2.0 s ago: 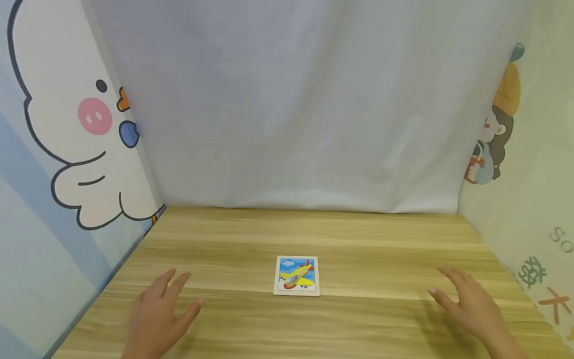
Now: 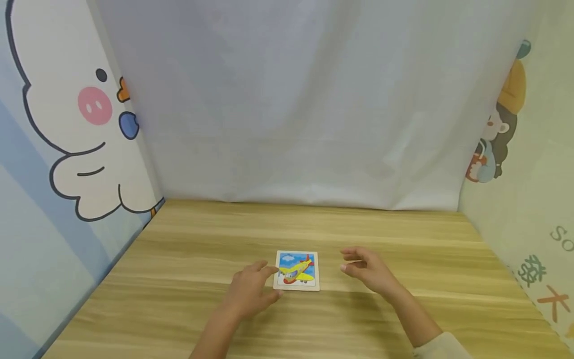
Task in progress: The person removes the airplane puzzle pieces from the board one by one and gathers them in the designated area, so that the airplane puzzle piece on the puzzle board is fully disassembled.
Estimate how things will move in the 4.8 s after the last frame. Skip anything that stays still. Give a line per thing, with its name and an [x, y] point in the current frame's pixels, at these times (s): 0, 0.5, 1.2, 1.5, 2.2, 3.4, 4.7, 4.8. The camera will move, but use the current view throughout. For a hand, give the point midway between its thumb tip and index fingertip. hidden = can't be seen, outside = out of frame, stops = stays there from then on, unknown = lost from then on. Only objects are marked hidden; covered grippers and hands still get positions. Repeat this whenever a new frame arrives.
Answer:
blue puzzle piece with white cloud: [286, 258] [286, 258] [286, 258] [286, 258] [288, 259] [286, 259] [295, 255] [299, 255]
left hand: [277, 275] [289, 275] [296, 282] [295, 285] unknown
right hand: [334, 255] [314, 249] [290, 246] [285, 251] [284, 254] [284, 253] [292, 248] [296, 247]

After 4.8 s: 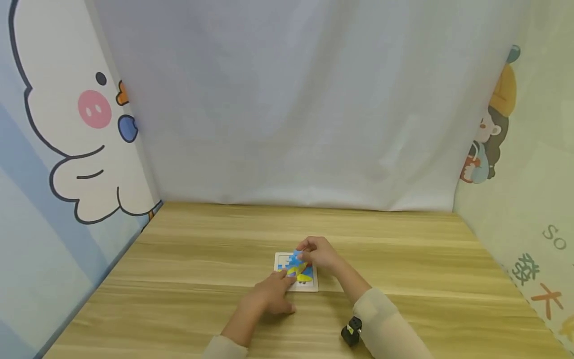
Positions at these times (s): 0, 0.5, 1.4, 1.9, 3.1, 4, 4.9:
blue puzzle piece with white cloud: [298, 255] [314, 255] [326, 253] [326, 254] hidden [329, 252] [329, 252]
right hand: [294, 248] [310, 247] [321, 244] [320, 244] [310, 245] [293, 254] [293, 256]

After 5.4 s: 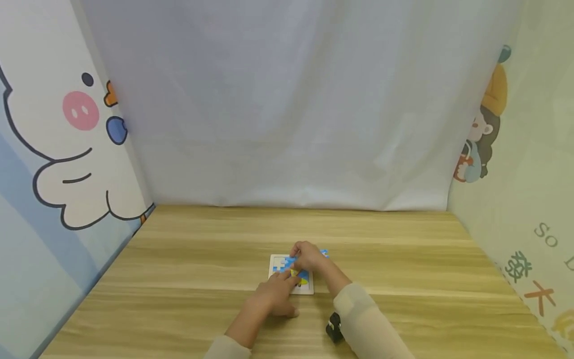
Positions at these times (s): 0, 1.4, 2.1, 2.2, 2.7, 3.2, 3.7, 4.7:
blue sky puzzle piece: [291, 261] [291, 260] [290, 259] [290, 259] [289, 255] [302, 257] [322, 253] [345, 255]
right hand: [288, 258] [289, 256] [286, 256] [286, 255] [287, 249] [301, 251] [320, 246] [342, 246]

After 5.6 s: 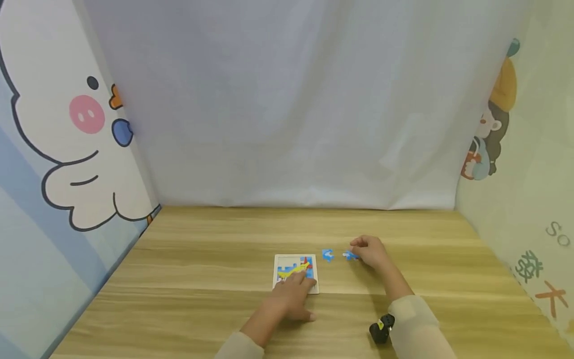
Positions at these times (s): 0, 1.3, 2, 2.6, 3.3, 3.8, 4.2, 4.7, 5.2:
puzzle piece with red airplane tail: [307, 262] [307, 262] [306, 263] [307, 263] [308, 262] [306, 260] [307, 257] [313, 258] [334, 258]
right hand: [345, 243] [311, 251] [304, 259] [302, 258] [303, 258] [303, 256] [305, 250] [310, 251] [329, 251]

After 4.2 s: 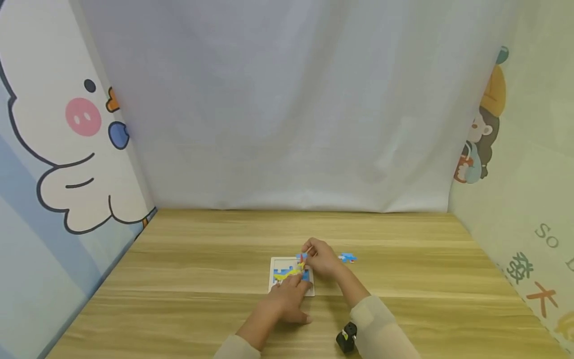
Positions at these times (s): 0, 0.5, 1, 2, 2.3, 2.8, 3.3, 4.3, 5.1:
puzzle piece with red airplane tail: [303, 259] [309, 260] [330, 260] [371, 254] [374, 255] [372, 256] [373, 257] hidden [373, 257]
left hand: [307, 295] [307, 292] [294, 292] [285, 303] stops
right hand: [301, 252] [306, 253] [325, 254] [365, 247] [368, 247] [366, 248] [369, 247] [345, 249] [326, 255]

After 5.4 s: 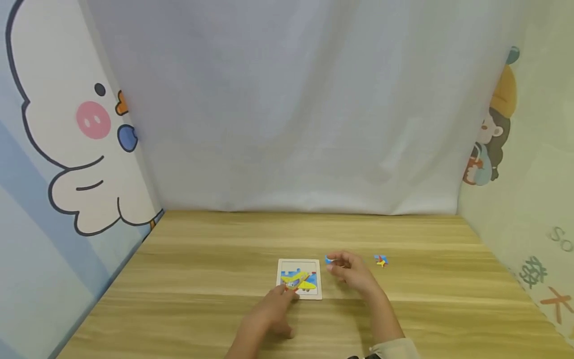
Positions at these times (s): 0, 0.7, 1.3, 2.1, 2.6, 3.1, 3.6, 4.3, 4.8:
puzzle piece with yellow wing tip: [286, 277] [286, 277] [288, 277] [288, 276] [292, 270] [301, 271] [319, 274] [333, 276] [334, 277]
right hand: [322, 258] [295, 261] [289, 272] [288, 270] [292, 262] [301, 261] [318, 262] [331, 267] [332, 266]

